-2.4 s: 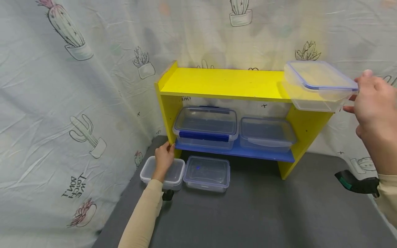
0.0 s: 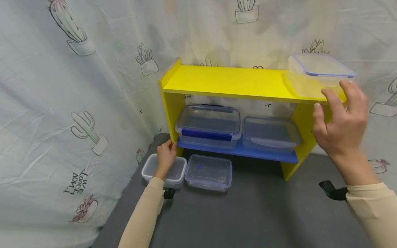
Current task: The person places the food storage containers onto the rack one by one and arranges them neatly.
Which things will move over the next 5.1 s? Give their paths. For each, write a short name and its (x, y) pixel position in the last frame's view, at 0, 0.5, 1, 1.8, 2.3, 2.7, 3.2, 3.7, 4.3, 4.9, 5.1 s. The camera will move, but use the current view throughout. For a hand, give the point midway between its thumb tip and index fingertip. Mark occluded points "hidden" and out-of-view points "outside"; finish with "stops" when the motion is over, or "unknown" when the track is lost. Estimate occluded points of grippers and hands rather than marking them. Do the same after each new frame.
clear container with blue vent on lid: (208, 172) (208, 172) (208, 172) (208, 172) (208, 172) (208, 172) (208, 172) (208, 173) (210, 180) (213, 187) (213, 190)
right hand: (323, 97) (302, 141) (267, 160) (238, 173) (230, 170) (226, 171) (225, 173) (226, 173) (238, 175) (231, 184) (231, 186)

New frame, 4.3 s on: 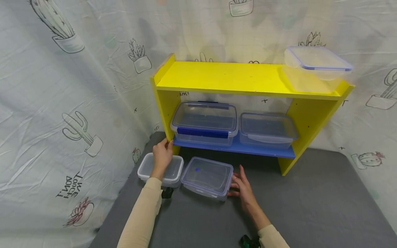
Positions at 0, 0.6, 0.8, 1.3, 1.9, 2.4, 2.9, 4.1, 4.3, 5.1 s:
clear container with blue vent on lid: (207, 178) (210, 185) (211, 188) (211, 192) (211, 192) (216, 188) (215, 179) (218, 161) (219, 159) (232, 140)
right hand: (235, 172) (228, 181) (229, 184) (230, 184) (229, 188) (234, 186) (237, 178) (245, 166) (248, 165) (263, 154)

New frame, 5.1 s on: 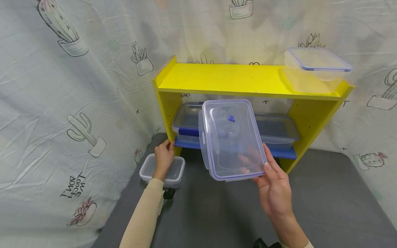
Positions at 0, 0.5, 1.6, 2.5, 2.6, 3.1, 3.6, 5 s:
clear container with blue vent on lid: (233, 140) (245, 123) (254, 98) (256, 81) (257, 78) (256, 74) (257, 75) (250, 67)
right hand: (263, 154) (278, 143) (287, 113) (289, 83) (289, 81) (289, 72) (291, 73) (257, 72)

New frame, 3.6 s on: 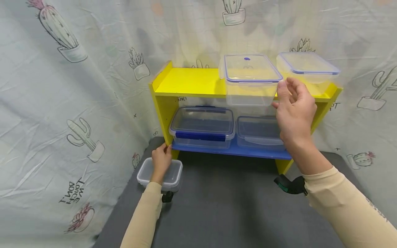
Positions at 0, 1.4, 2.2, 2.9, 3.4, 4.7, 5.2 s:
clear container with blue vent on lid: (251, 79) (244, 71) stops
right hand: (282, 76) (250, 75) (274, 92) (285, 123) (298, 138) (290, 152) (289, 153)

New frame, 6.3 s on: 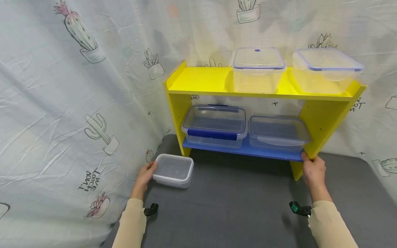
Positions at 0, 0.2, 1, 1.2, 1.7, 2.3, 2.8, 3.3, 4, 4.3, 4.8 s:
small container with white-rimmed lid: (173, 170) (173, 171) (174, 176) (175, 176) (175, 177) (177, 178) (178, 178) (179, 179) (180, 179) (181, 177) (178, 166)
left hand: (152, 162) (153, 163) (156, 169) (156, 170) (156, 172) (153, 171) (154, 170) (156, 170) (157, 173) (158, 172) (152, 165)

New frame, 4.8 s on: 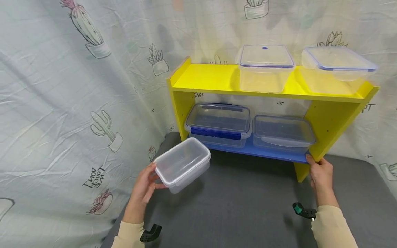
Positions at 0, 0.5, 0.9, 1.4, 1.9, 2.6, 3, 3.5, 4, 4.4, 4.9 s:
small container with white-rimmed lid: (182, 165) (182, 155) (181, 144) (181, 125) (183, 108) (188, 90) (191, 82) (196, 75) (198, 73) (199, 73) (202, 71)
left hand: (156, 163) (152, 157) (150, 149) (148, 134) (150, 120) (157, 101) (160, 89) (165, 77) (170, 74) (176, 78) (182, 76)

